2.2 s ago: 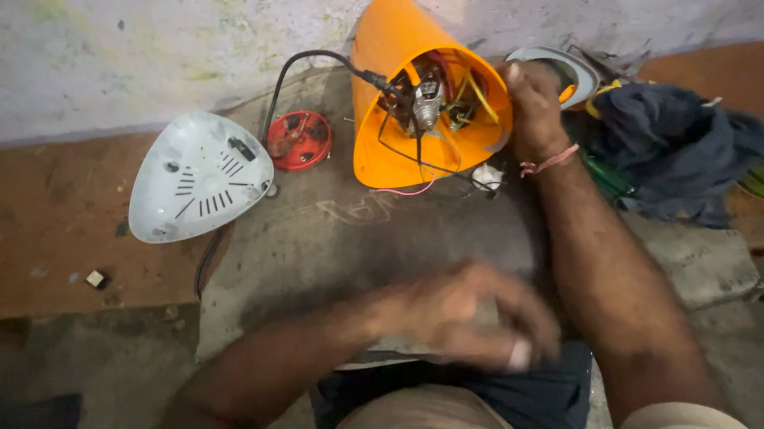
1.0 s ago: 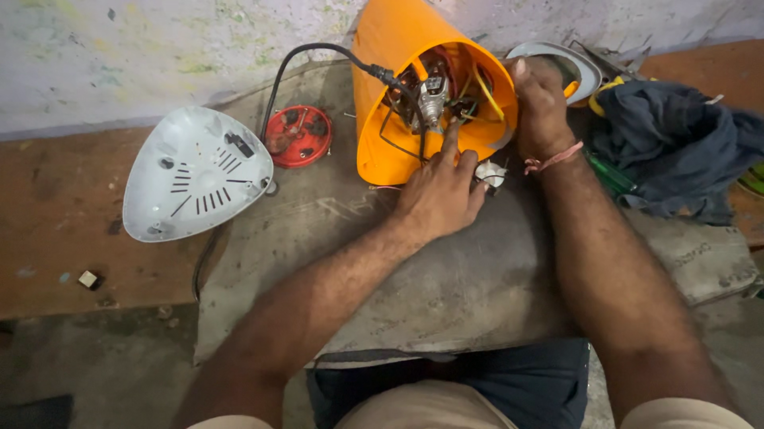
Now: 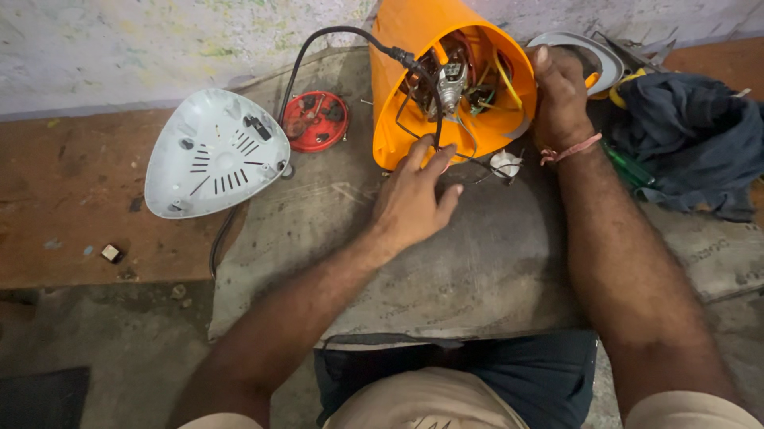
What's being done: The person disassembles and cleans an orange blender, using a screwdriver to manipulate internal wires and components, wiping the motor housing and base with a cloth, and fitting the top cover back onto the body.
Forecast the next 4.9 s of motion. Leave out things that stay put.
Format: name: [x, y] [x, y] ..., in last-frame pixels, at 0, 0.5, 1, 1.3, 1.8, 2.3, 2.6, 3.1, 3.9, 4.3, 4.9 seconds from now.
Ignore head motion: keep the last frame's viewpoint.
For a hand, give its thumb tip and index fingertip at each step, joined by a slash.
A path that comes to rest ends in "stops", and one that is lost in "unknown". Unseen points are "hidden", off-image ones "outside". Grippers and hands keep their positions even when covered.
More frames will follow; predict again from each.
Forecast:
pink wire: [436, 191] [448, 201] [433, 201] [415, 191] stops
left hand: [455, 190]/[450, 150] [440, 195]/[446, 164] [412, 195]/[425, 171] [447, 222]/[454, 198] [465, 198]/[479, 172] [369, 172]/[374, 161] [283, 161]/[296, 160] [299, 172]/[329, 178] [301, 178]/[284, 157] [385, 141]/[361, 89] [387, 132]/[375, 87]
right hand: [541, 53]/[512, 63] [541, 52]/[513, 61] [541, 54]/[511, 61] [539, 58]/[511, 65] [542, 51]/[516, 66] [543, 52]/[516, 60] [545, 58]/[515, 63] [543, 58]/[514, 66] [543, 53]/[518, 66] [580, 40]/[544, 56] [563, 169]/[585, 157]

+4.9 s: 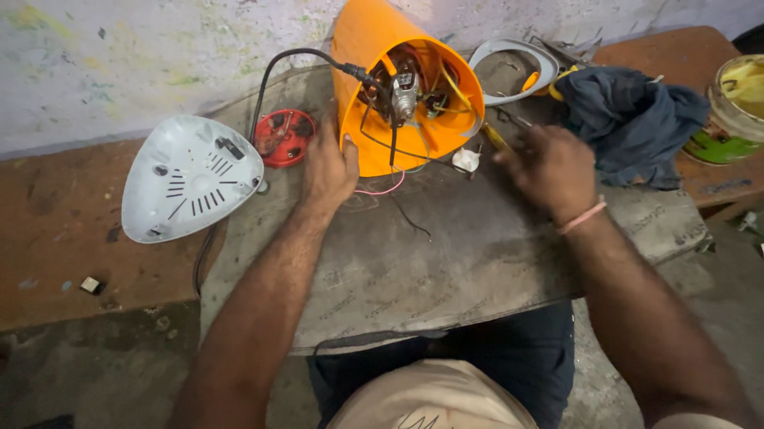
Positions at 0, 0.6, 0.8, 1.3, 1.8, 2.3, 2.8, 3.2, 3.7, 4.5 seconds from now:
yellow-handled screwdriver: [499, 142] [553, 120] [547, 122] [542, 157] [466, 162] [457, 165] [460, 161] [459, 164] [458, 163] [452, 164]
right hand: [508, 156]/[525, 144] [585, 87]/[598, 79] [528, 134]/[536, 116] [458, 122]/[456, 112] [415, 110]/[417, 105] [414, 112]/[416, 110] [415, 109]/[416, 106] [413, 111]/[414, 108] [413, 112]/[412, 110] [412, 116]/[410, 115]

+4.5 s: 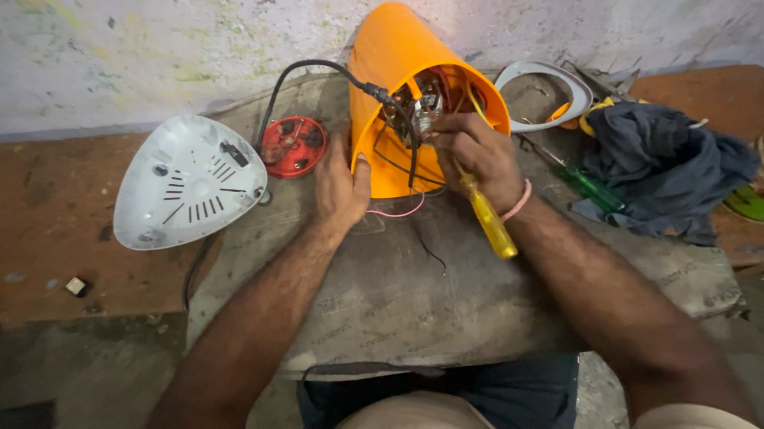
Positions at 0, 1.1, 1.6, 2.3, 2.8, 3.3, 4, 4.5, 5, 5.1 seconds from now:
yellow-handled screwdriver: [480, 204] [483, 202] [485, 204] [484, 202] [481, 200] [579, 231] [546, 166] stops
left hand: [360, 159]/[346, 122] [359, 158]/[347, 121] [360, 158]/[346, 126] [359, 159]/[346, 124] [357, 157]/[345, 122] [367, 160]/[345, 124] [491, 144]/[463, 80] [500, 159]/[488, 103] [497, 176]/[485, 119] [492, 174]/[480, 117]
right hand: [441, 146]/[439, 145] [444, 144]/[441, 141] [441, 145]/[443, 142] [442, 144]/[443, 142] [443, 137]/[442, 137] [540, 127]/[538, 119] [520, 102]/[511, 103] [518, 102]/[511, 108] stops

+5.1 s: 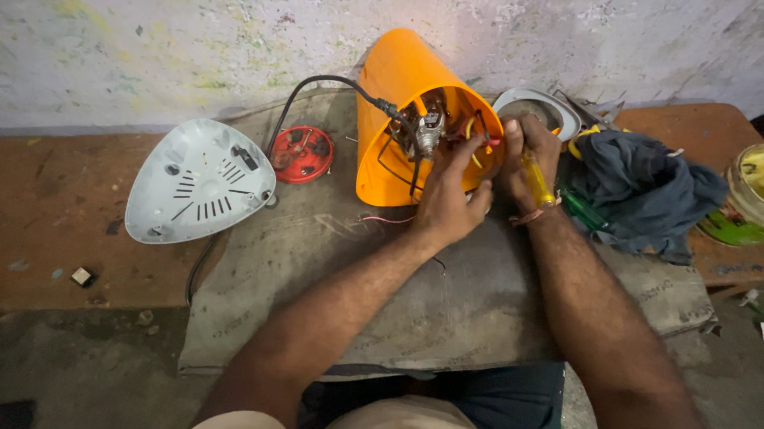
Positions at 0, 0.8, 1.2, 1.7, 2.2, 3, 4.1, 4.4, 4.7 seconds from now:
orange blender body: [421, 116] [424, 117] [423, 119] [432, 121] [432, 128] [422, 129] [428, 126] stops
yellow-handled screwdriver: [534, 176] [550, 182] [573, 167] [639, 109] [602, 139] [585, 154] stops
left hand: [487, 185]/[477, 132] [475, 168]/[474, 127] [473, 167]/[482, 125] [488, 213]/[493, 177] [498, 232]/[499, 171] [468, 200]/[466, 160] [456, 182]/[458, 165] [464, 195]/[463, 157] [470, 200]/[455, 141]
right hand: [512, 122]/[505, 129] [509, 127]/[503, 126] [550, 109]/[537, 119] [581, 169]/[580, 173] [595, 187]/[605, 175] [497, 161]/[499, 146] [475, 180]/[475, 156] [475, 190]/[476, 173] [486, 213]/[485, 199]

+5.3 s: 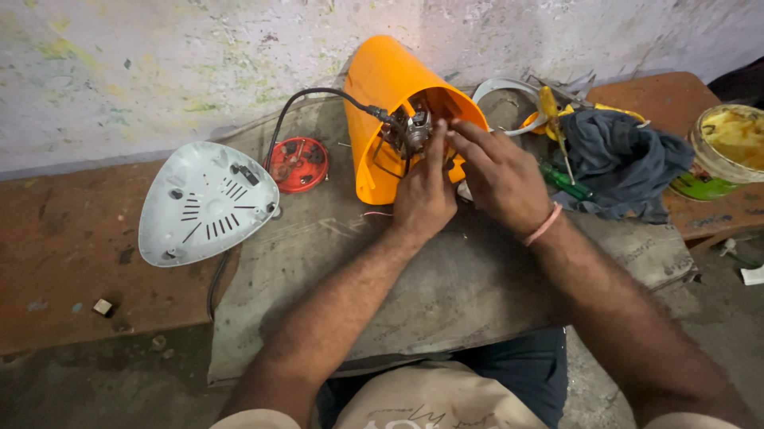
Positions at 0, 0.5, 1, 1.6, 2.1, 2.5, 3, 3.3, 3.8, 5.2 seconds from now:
left hand: [445, 168]/[441, 122] [444, 165]/[438, 122] [444, 152]/[436, 124] [446, 148]/[433, 125] [447, 149]/[437, 123] [453, 138]/[442, 110] [457, 154]/[451, 108] [450, 144]/[444, 106] [449, 148]/[432, 101] [453, 141]/[441, 121]
right hand: [472, 168]/[456, 136] [462, 145]/[461, 141] [465, 140]/[468, 132] [460, 135]/[467, 128] [465, 125]/[476, 127] [471, 126]/[478, 127] [474, 124]/[479, 128] [479, 131]/[483, 122] [462, 157]/[458, 134] [479, 144]/[464, 112]

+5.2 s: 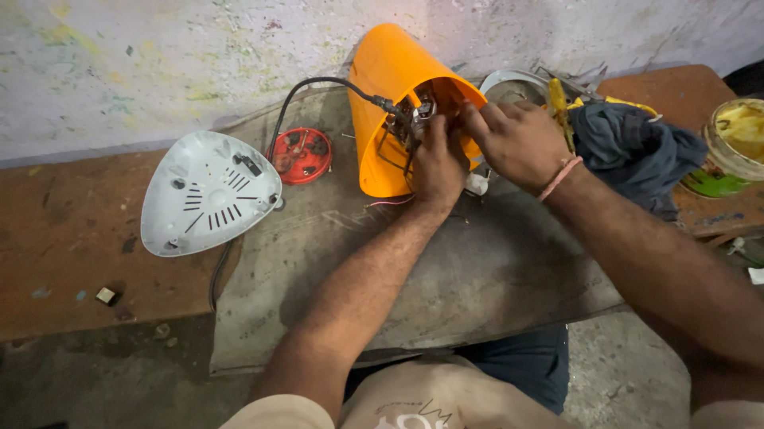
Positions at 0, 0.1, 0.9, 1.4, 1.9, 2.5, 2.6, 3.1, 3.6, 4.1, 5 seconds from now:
left hand: [459, 134]/[447, 114] [460, 133]/[451, 111] [476, 159]/[455, 118] [473, 166]/[453, 117] [471, 165]/[451, 118] [466, 172]/[452, 124] [467, 172]/[453, 124] [466, 170]/[453, 122] [482, 169]/[460, 116] [480, 174]/[454, 115] [435, 184]/[432, 158]
right hand: [486, 137]/[471, 104] [482, 134]/[479, 111] [484, 133]/[494, 113] [472, 153]/[472, 105] [476, 144]/[478, 109] [459, 153]/[453, 106] [455, 154]/[449, 104] [448, 149]/[452, 110] [464, 142]/[465, 120] [476, 146]/[456, 108] [467, 144]/[455, 115]

